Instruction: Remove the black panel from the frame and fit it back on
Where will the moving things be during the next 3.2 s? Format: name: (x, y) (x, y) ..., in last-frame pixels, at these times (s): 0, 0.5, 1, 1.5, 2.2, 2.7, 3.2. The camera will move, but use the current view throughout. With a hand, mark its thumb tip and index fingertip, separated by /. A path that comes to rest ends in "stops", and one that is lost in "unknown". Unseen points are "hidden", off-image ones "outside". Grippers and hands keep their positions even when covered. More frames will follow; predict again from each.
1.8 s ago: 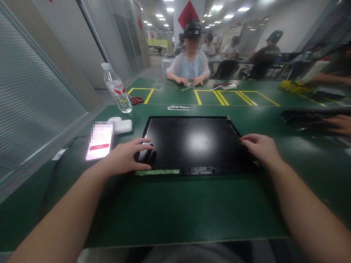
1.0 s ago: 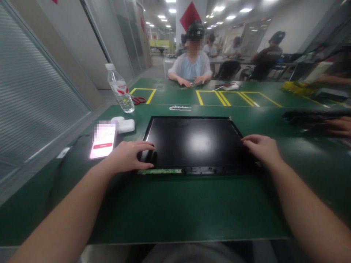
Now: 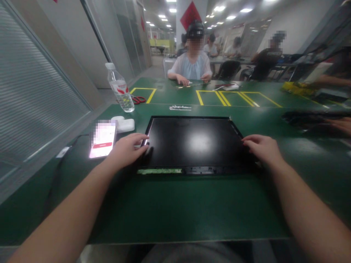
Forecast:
left hand: (149, 146)/(150, 140) (141, 142)/(142, 141) (145, 145)/(144, 141) (145, 139)/(145, 132) (150, 140)/(142, 129) (149, 142)/(153, 134) (153, 137)/(153, 127)
right hand: (245, 142)/(242, 142) (250, 143)/(247, 142) (244, 145)/(244, 142) (245, 145)/(244, 142) (246, 144)/(245, 141) (246, 145)/(245, 141) (245, 140)/(245, 135)

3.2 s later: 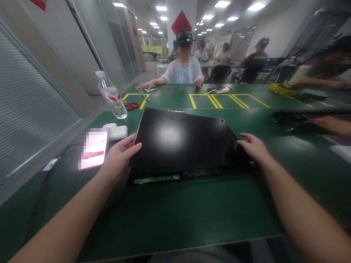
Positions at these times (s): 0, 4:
left hand: (146, 144)/(146, 134) (137, 157)/(146, 147)

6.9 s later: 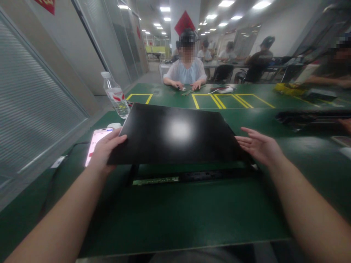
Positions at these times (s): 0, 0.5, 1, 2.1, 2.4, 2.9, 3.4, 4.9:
black flat panel: (178, 134) (183, 140) (185, 143) (188, 145) stops
left hand: (131, 136)/(130, 127) (145, 147)/(139, 137) (145, 148)/(140, 139) (149, 150)/(144, 142) stops
right hand: (246, 136)/(241, 129) (244, 137)/(240, 132) (243, 138)/(240, 133) (240, 141)/(238, 139) (239, 142)/(237, 140) (239, 142)/(237, 140) (240, 142)/(238, 142) (241, 148)/(237, 141)

